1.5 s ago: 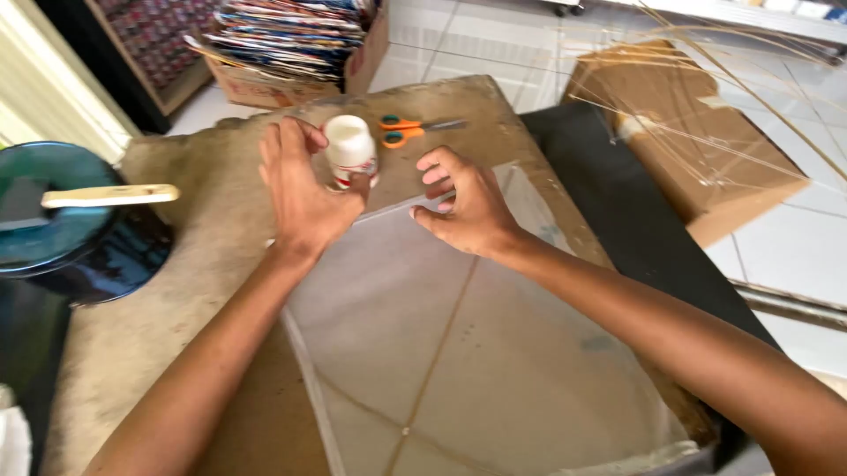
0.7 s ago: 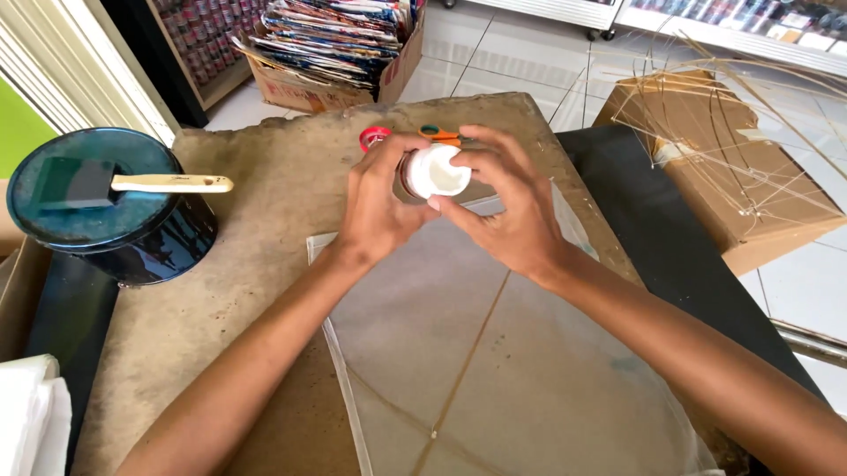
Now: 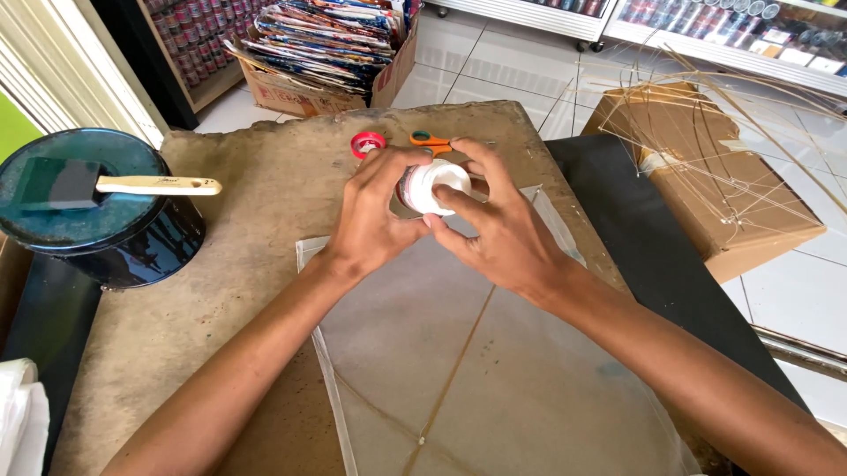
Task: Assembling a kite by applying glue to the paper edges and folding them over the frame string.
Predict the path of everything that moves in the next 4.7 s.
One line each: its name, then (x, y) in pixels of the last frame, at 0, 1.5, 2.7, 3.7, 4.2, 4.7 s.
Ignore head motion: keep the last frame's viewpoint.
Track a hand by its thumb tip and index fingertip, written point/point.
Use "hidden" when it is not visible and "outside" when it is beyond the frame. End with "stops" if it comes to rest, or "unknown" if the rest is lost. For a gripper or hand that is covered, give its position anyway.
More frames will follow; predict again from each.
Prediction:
white glue jar with red label: (431, 188) (432, 193) (381, 170) stops
translucent paper kite with bamboo frame: (474, 360) (474, 360) (474, 360) (471, 344) stops
left hand: (432, 212)/(431, 160) (438, 217)/(435, 164) (401, 188)/(358, 151) (529, 225)/(537, 208) stops
right hand: (432, 216)/(437, 194) (439, 227)/(447, 195) (556, 245)/(571, 210) (533, 225)/(549, 189) (535, 222)/(545, 192) (530, 224)/(541, 192)

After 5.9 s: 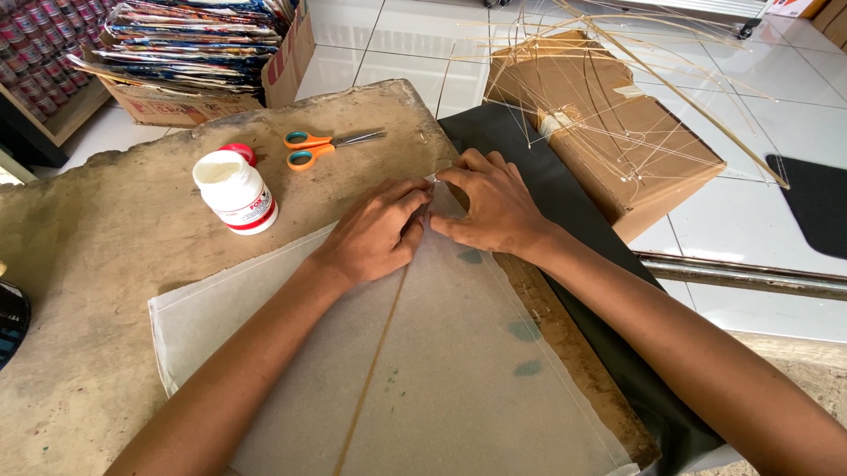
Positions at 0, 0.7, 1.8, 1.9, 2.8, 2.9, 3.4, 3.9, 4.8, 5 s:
right hand: (428, 219)/(436, 184) (425, 220)/(439, 183) (468, 274)/(481, 247) (471, 272)/(484, 244) (468, 201)/(444, 187) (468, 203)/(447, 195) (520, 260)/(496, 263) (487, 213)/(452, 191) (490, 207)/(453, 206) (495, 213)/(454, 215)

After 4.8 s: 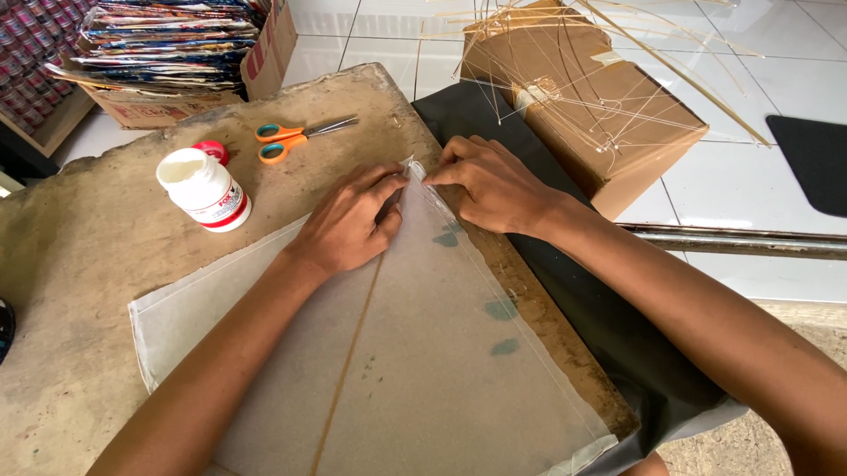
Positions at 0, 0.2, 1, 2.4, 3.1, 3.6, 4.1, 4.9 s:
left hand: (393, 206)/(411, 183) (395, 205)/(410, 182) (391, 207)/(409, 182) (420, 218)/(417, 197) (420, 244)/(436, 232) (412, 248)/(435, 232) (411, 249)/(432, 235) (403, 243)/(426, 226)
right hand: (465, 188)/(429, 190) (470, 194)/(429, 199) (525, 236)/(479, 224) (459, 246)/(453, 205) (459, 248)/(450, 222) (460, 251)/(459, 240) (460, 266)/(462, 238) (476, 217)/(448, 201)

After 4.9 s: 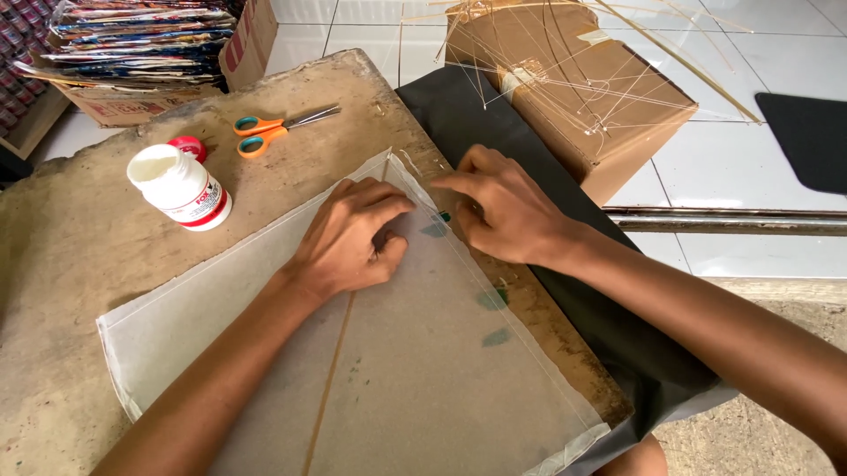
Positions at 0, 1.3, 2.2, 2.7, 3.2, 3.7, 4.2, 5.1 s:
left hand: (391, 235)/(414, 217) (390, 232)/(396, 234) (394, 238)/(407, 222) (400, 248)/(430, 221) (399, 247)/(430, 221) (400, 249)/(429, 223) (398, 249)/(430, 223) (380, 223)/(399, 211)
right hand: (465, 205)/(436, 190) (430, 200)/(423, 198) (483, 221)/(445, 202) (491, 250)/(453, 228) (500, 265)/(465, 255) (493, 257)/(455, 235) (514, 285)/(487, 279) (473, 238)/(456, 215)

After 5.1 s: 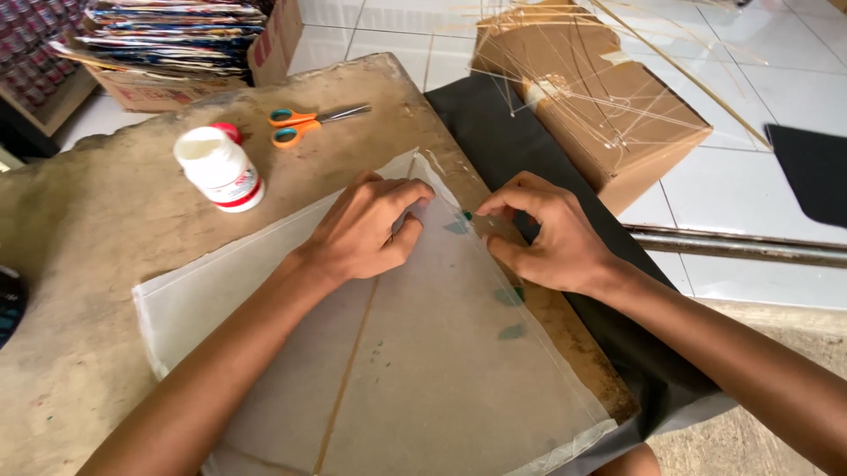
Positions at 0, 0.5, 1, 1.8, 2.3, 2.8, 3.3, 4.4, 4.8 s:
left hand: (408, 217)/(427, 207) (261, 208)/(230, 214) (252, 198)/(199, 173) (245, 201)/(198, 176) (248, 202)/(200, 174) (287, 206)/(227, 151) (254, 184)/(162, 158) (251, 193)/(168, 154) (252, 193)/(171, 157)
right hand: (496, 237)/(481, 215) (334, 191)/(324, 144) (217, 192)/(202, 148) (221, 195)/(229, 178) (225, 197)/(215, 167) (315, 197)/(297, 141) (241, 177)/(205, 146) (247, 185)/(216, 156) (255, 181)/(227, 148)

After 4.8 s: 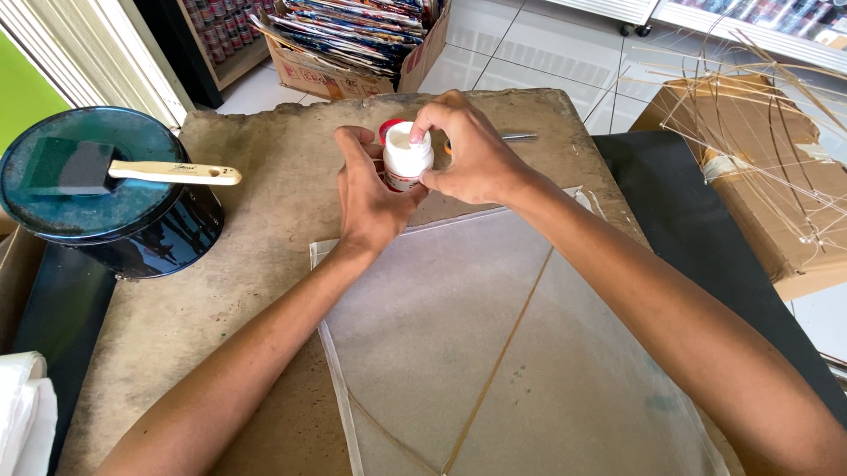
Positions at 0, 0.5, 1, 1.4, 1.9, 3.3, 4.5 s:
left hand: (424, 188)/(374, 139) (425, 189)/(375, 139) (435, 201)/(389, 134) (575, 287)/(587, 256) (608, 336)/(624, 304) (605, 338)/(626, 300) (603, 338)/(616, 304)
right hand: (431, 178)/(421, 144) (428, 177)/(420, 140) (460, 190)/(466, 130) (612, 262)/(618, 212) (656, 332)/(654, 290) (641, 342)/(635, 308) (637, 343)/(635, 307)

